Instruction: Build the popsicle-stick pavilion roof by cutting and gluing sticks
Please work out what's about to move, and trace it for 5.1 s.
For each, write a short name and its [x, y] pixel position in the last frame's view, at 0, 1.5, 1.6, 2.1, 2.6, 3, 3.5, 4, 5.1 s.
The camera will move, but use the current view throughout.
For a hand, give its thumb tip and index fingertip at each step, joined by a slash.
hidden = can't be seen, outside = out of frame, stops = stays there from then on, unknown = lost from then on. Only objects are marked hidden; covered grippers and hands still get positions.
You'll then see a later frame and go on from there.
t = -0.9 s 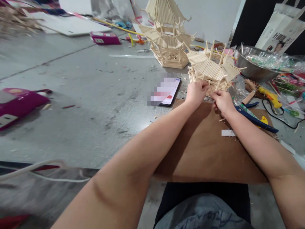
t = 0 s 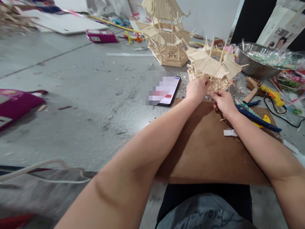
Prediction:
left hand: [209, 83]/[209, 85] [209, 83]/[209, 84] [209, 82]/[209, 84] [209, 82]/[209, 83] [208, 81]/[208, 83] [207, 81]/[208, 83] [207, 82]/[208, 83] [207, 87]/[206, 88] [195, 84]/[198, 78]
right hand: [209, 94]/[212, 97] [210, 95]/[212, 98] [210, 95]/[212, 99] [211, 93]/[210, 92] [211, 94]/[207, 79] [211, 94]/[206, 80] [211, 95]/[206, 81] [210, 94]/[206, 80] [214, 94]/[209, 87]

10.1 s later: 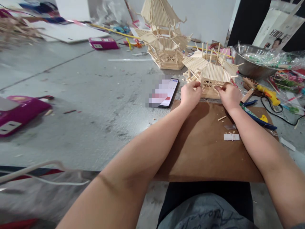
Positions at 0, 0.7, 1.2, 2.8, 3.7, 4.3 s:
green printed plastic wrapper: [245, 109] [245, 109] [245, 109] [245, 109] [244, 105] [261, 95]
left hand: [198, 89]/[202, 87] [197, 89]/[201, 86] [197, 89]/[201, 87] [206, 83]/[208, 87] [223, 112]/[217, 118] [220, 113]/[218, 116]
right hand: [217, 85]/[221, 91] [216, 85]/[221, 91] [217, 90]/[220, 93] [217, 83]/[217, 83] [242, 105]/[244, 107] [285, 83]/[283, 75]

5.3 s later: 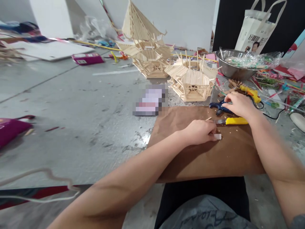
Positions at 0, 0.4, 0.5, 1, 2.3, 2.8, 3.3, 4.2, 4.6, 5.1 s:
white paper strip: [217, 137] [208, 116] [206, 113] [206, 110] [205, 107] [202, 103] [199, 98] [195, 88] [195, 87] [194, 90]
blue cutting pliers: [223, 107] [242, 114] stops
left hand: [216, 139]/[212, 136] [211, 116]/[209, 118] [207, 112]/[209, 112] [206, 112]/[209, 104] [207, 108]/[206, 109] [202, 104]/[201, 107] [197, 100]/[199, 100] [192, 88]/[190, 93] [192, 88]/[190, 92] [192, 92]/[191, 96]
right hand: [224, 105]/[226, 104] [208, 114]/[210, 113] [208, 111]/[208, 110] [207, 111]/[208, 111] [203, 108]/[207, 108] [213, 109]/[209, 107] [210, 102]/[208, 102] [200, 93]/[201, 96] [204, 94]/[204, 93] [212, 97]/[207, 90]

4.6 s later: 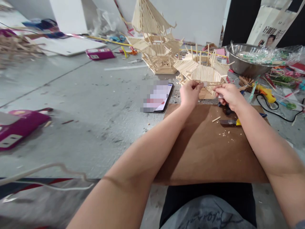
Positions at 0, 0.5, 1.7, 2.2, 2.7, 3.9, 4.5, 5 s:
white paper strip: [205, 84] [204, 87] [212, 106] stops
white paper strip: [286, 141] [286, 141] [286, 141] [285, 141] [285, 141] [213, 94] [206, 85] [205, 84]
left hand: [201, 84]/[199, 89] [202, 89]/[200, 93] [210, 100]/[208, 104] [210, 105]/[207, 109] [212, 111]/[210, 111] [209, 91]/[209, 94] [201, 88]/[199, 89] [200, 85]/[202, 84]
right hand: [214, 91]/[214, 90] [223, 95]/[218, 87] [212, 96]/[211, 98] [219, 91]/[219, 93] [283, 138]/[284, 131] [219, 92]/[221, 92] [210, 87]/[211, 91] [211, 85]/[209, 87]

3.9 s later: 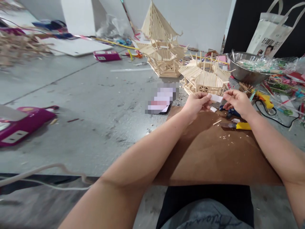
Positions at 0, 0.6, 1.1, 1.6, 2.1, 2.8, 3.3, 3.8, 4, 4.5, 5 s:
white paper strip: [216, 99] [209, 90] [208, 89] [208, 89] [210, 100] [216, 106] [216, 106] [211, 116] [211, 117] [212, 119] [213, 116]
yellow utility knife: [242, 126] [242, 126] [242, 126] [242, 126] [242, 126] [242, 126] [242, 126] [242, 126] [238, 125] [232, 117] [219, 116]
left hand: [211, 96]/[211, 98] [203, 92]/[201, 93] [203, 90]/[204, 89] [203, 90]/[203, 91] [206, 96]/[207, 96] [214, 108]/[214, 111] [213, 108]/[213, 112] [211, 115]/[211, 116] [210, 117]/[209, 117] [204, 117]/[212, 119] [218, 134]/[215, 125]
right hand: [221, 97]/[222, 97] [212, 92]/[212, 95] [212, 90]/[211, 92] [213, 90]/[211, 91] [209, 100]/[212, 101] [217, 108]/[216, 110] [217, 108]/[217, 109] [227, 106]/[227, 107] [235, 126]/[234, 122] [234, 118]/[231, 117] [232, 123]/[222, 115]

